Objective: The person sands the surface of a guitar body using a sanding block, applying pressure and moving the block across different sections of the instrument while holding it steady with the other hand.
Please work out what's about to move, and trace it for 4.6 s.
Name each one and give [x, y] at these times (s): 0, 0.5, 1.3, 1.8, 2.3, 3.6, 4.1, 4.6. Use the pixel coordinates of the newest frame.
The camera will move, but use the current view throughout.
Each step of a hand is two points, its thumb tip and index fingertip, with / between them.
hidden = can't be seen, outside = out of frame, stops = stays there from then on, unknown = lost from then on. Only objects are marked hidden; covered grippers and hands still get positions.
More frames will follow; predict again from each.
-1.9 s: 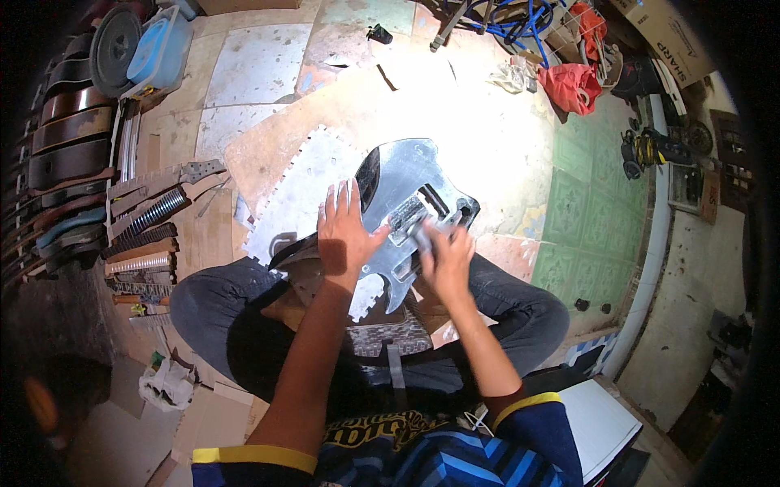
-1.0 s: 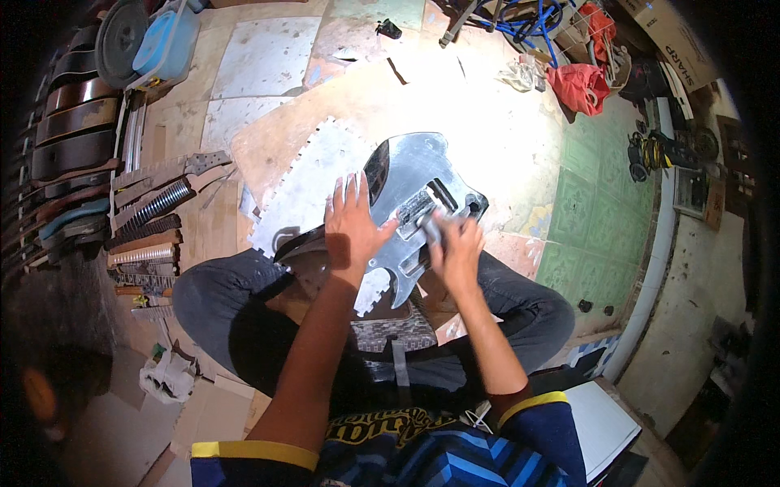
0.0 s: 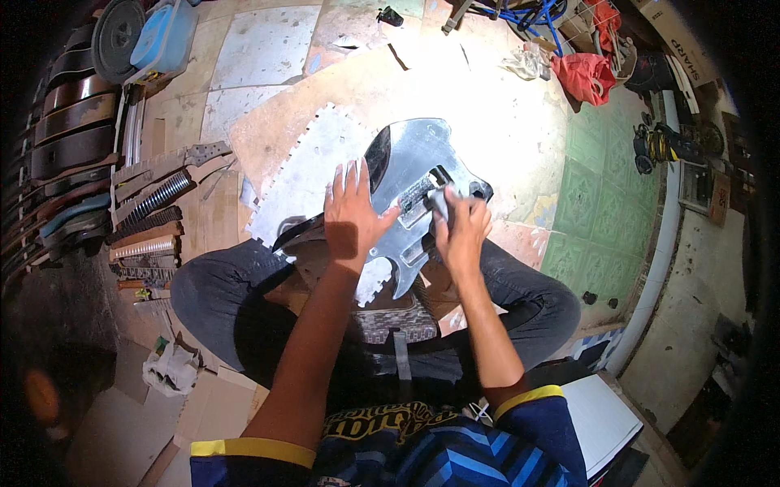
grey sanding block: [439, 203] [436, 207] [480, 202] [514, 232] [506, 227] [463, 233] [489, 187] [473, 239]
left hand: [392, 209]/[359, 163] [392, 206]/[358, 160] [393, 205]/[369, 164] [440, 242]/[436, 198] [440, 240]/[434, 195] [385, 213]/[346, 175] stops
right hand: [439, 225]/[442, 195] [441, 216]/[445, 189] [475, 214]/[491, 188] [507, 235]/[524, 218] [499, 230]/[517, 213] [467, 243]/[469, 218] [486, 210]/[490, 185] [475, 247]/[477, 222]

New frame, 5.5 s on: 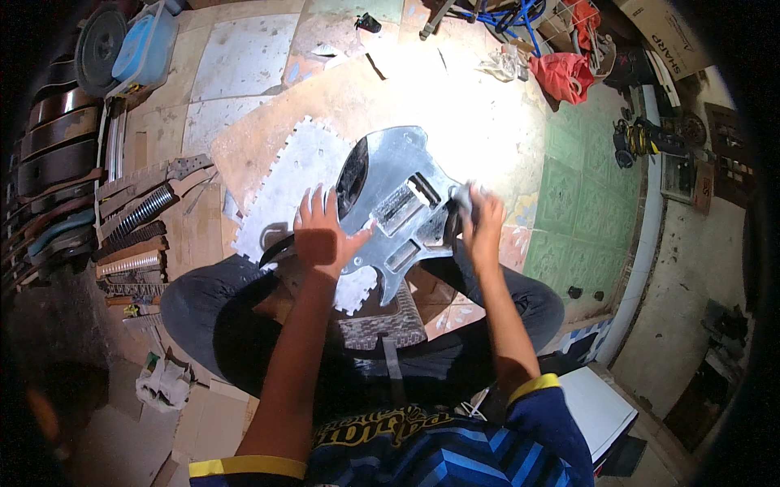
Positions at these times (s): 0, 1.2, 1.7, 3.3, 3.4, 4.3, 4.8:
grey sanding block: [462, 197] [447, 246] [397, 270] [405, 273] [398, 285] [395, 281] [391, 281]
right hand: [466, 217]/[472, 195] [434, 262]/[450, 243] [402, 281]/[405, 257] [406, 290]/[399, 272] [404, 293]/[397, 276] [398, 296]/[389, 279] [394, 296]/[383, 278]

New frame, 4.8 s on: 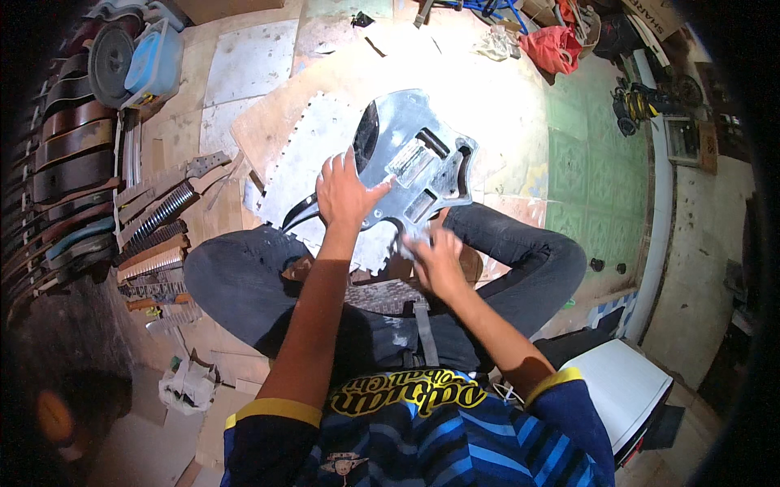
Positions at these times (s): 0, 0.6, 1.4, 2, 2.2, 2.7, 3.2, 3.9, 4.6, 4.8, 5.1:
grey-black electric guitar body: [394, 159] [385, 162] [384, 162] [370, 158] [377, 160] [377, 155] [351, 154] [358, 168] stops
grey sanding block: [412, 240] [442, 239] [473, 222] [462, 217] [463, 218] [470, 218] [460, 219] [426, 230] [433, 188] [428, 220] [427, 219]
left hand: [387, 183]/[345, 150] [407, 209]/[385, 171] [360, 193]/[334, 166] [332, 177]/[304, 156] [377, 200]/[342, 162] [396, 222]/[388, 171] [330, 195]/[342, 161] [386, 169]/[368, 127] stops
right hand: [416, 256]/[404, 235] [438, 254]/[449, 229] [460, 219]/[477, 205] [455, 219]/[471, 206] [454, 219]/[469, 206] [464, 217]/[476, 207] [452, 222]/[461, 205] [428, 238]/[420, 212] [431, 216]/[424, 190] [429, 232]/[419, 208] [429, 233]/[417, 209]

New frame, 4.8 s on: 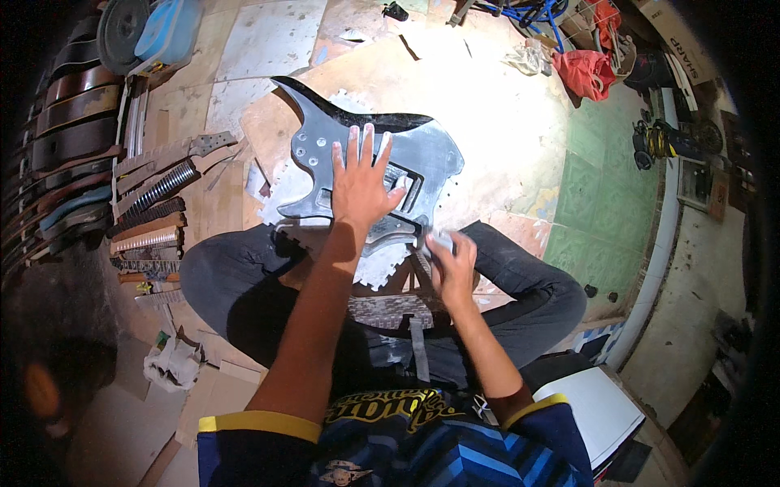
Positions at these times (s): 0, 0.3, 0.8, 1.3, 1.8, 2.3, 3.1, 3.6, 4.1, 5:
grey-black electric guitar body: [370, 175] [372, 174] [374, 172] [370, 178] [372, 175] [370, 175] [374, 169] [362, 162] [367, 161] [351, 159]
grey sanding block: [436, 242] [435, 241] [449, 167] [431, 212] [446, 136] [429, 202] [493, 243] [476, 227] [473, 225] [466, 227]
right hand: [435, 253]/[430, 230] [435, 254]/[428, 230] [447, 195]/[449, 169] [432, 225]/[425, 201] [446, 166]/[446, 139] [431, 208]/[426, 184] [481, 244]/[498, 226] [468, 231]/[483, 213] [466, 229]/[481, 211] [460, 231]/[475, 214]

